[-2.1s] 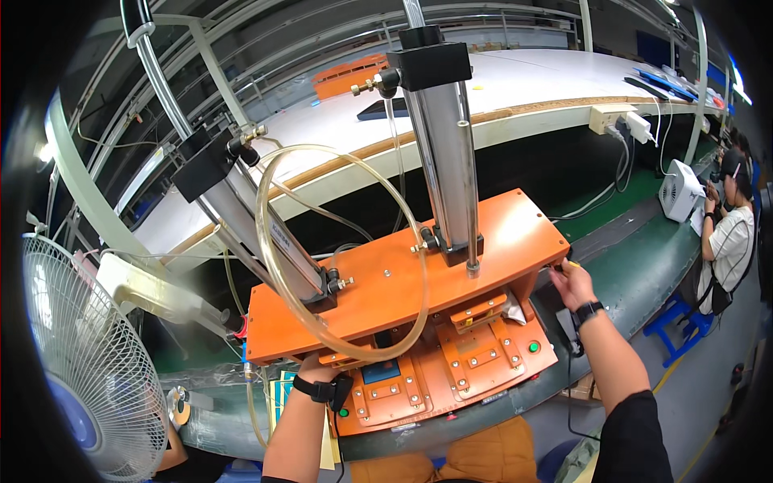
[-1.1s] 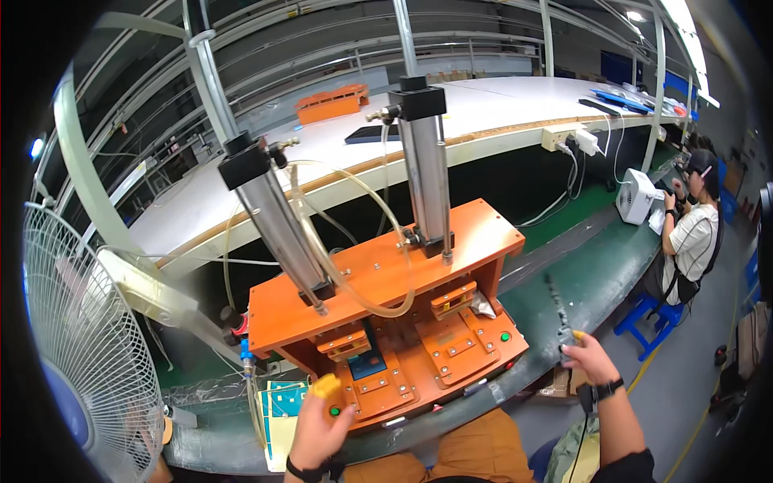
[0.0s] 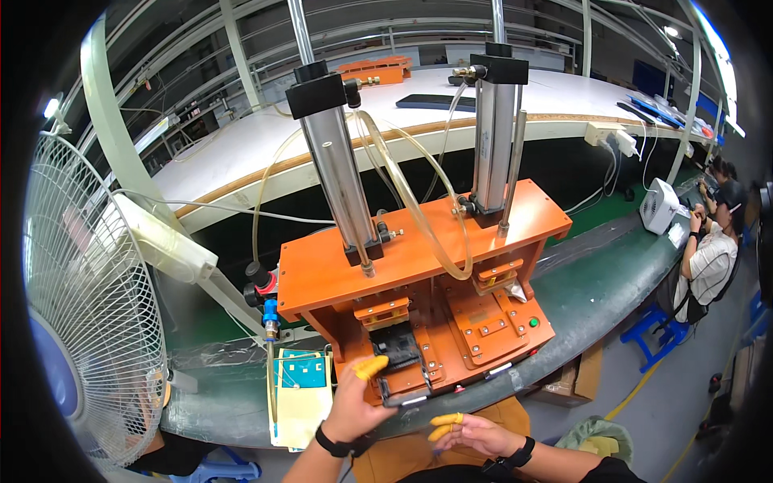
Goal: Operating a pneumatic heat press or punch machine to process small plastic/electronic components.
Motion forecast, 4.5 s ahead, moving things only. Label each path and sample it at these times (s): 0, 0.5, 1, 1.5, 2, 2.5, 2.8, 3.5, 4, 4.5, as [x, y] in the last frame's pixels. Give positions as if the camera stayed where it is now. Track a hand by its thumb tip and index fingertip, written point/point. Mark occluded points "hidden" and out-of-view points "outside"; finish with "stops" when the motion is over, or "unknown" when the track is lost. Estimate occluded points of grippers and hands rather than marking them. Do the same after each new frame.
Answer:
yellow backing sheet: [301, 411] [301, 411] [301, 411] [301, 411] [296, 406] [279, 404] [305, 422] [354, 454] [468, 400] [592, 464]
blue adhesive film: [302, 373] [302, 373] [302, 373] [302, 373] [302, 373] [291, 374] [313, 396] [333, 428] [345, 437] hidden
left hand: [398, 402]/[386, 364] [388, 389]/[390, 351] [383, 412]/[358, 369] [348, 446]/[323, 427] [338, 444]/[318, 431] [303, 436]/[298, 433] [338, 461]/[331, 456] [358, 451]/[343, 439] [303, 453]/[302, 443] [401, 449]/[401, 444]
right hand: [462, 428]/[435, 420] [457, 443]/[440, 431] [444, 445]/[432, 434] [439, 432]/[432, 426] [406, 436]/[401, 429] [394, 435]/[388, 428] [351, 431]/[347, 429] [369, 454]/[357, 445] [512, 409]/[507, 404] [604, 476]/[601, 476]

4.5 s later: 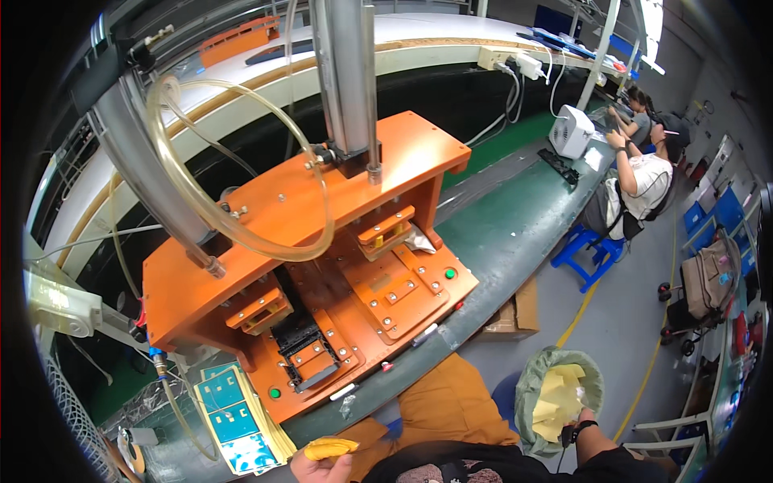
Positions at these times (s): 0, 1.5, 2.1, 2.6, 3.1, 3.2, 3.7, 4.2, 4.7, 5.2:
blue adhesive film: hidden [491, 224] [449, 247] hidden hidden hidden hidden hidden hidden hidden
left hand: [348, 453]/[345, 448] [257, 307]/[259, 294] [268, 312]/[267, 296] [285, 328]/[278, 306] [334, 389]/[286, 352] [336, 388]/[287, 352] [325, 379]/[282, 347] [336, 393]/[286, 357] [326, 387]/[278, 358] [324, 387]/[279, 358]
right hand: [579, 403]/[576, 403] [537, 241]/[529, 243] [417, 218]/[412, 217] [479, 279]/[482, 253] stops

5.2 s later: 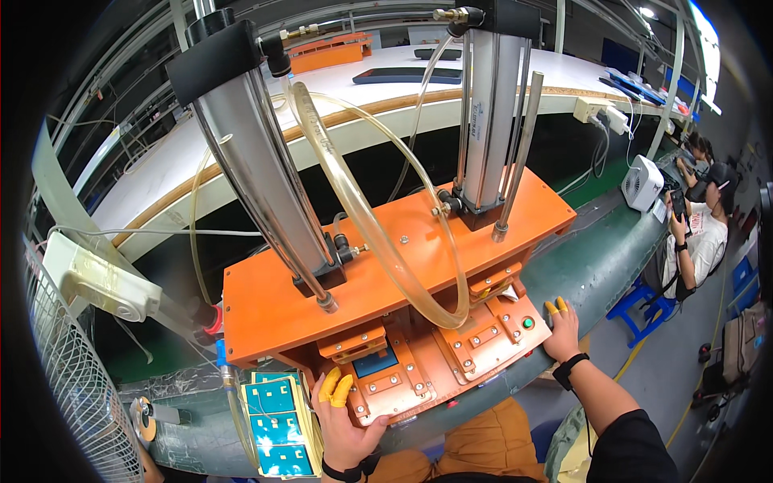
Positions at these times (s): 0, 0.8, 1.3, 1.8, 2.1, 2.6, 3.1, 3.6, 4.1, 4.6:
left hand: [389, 415]/[348, 382] [389, 414]/[349, 383] [389, 413]/[353, 380] [389, 413]/[353, 381] [397, 414]/[356, 382] [400, 416]/[359, 383] [401, 418]/[359, 386] [402, 416]/[359, 383] stops

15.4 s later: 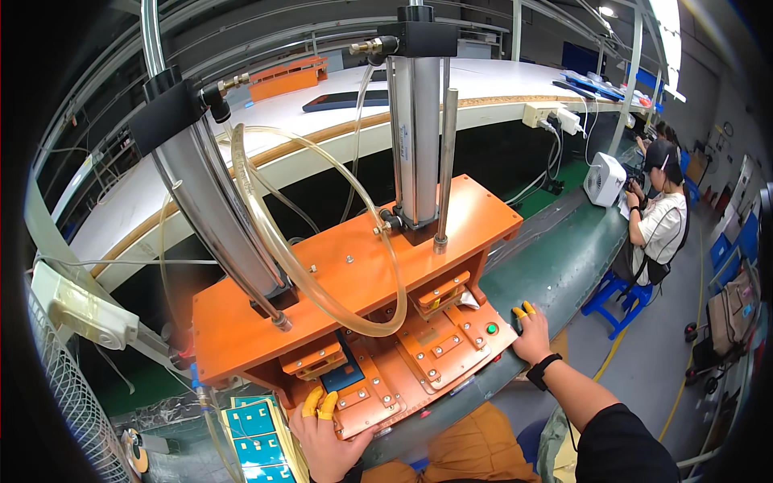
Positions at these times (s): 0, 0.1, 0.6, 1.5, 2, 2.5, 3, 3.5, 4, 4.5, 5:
black plastic phone frame: hidden hidden hidden hidden hidden hidden hidden [558, 317] [346, 420] [331, 399] [328, 389]
right hand: [509, 327]/[518, 310] [508, 328]/[518, 310] [508, 328]/[517, 310] [509, 328]/[518, 310] [509, 327]/[518, 310] [499, 305]/[499, 286] [468, 251]/[464, 230] [595, 310]/[587, 313] [410, 447]/[389, 449] [361, 424]/[340, 393] [341, 460]/[314, 424]

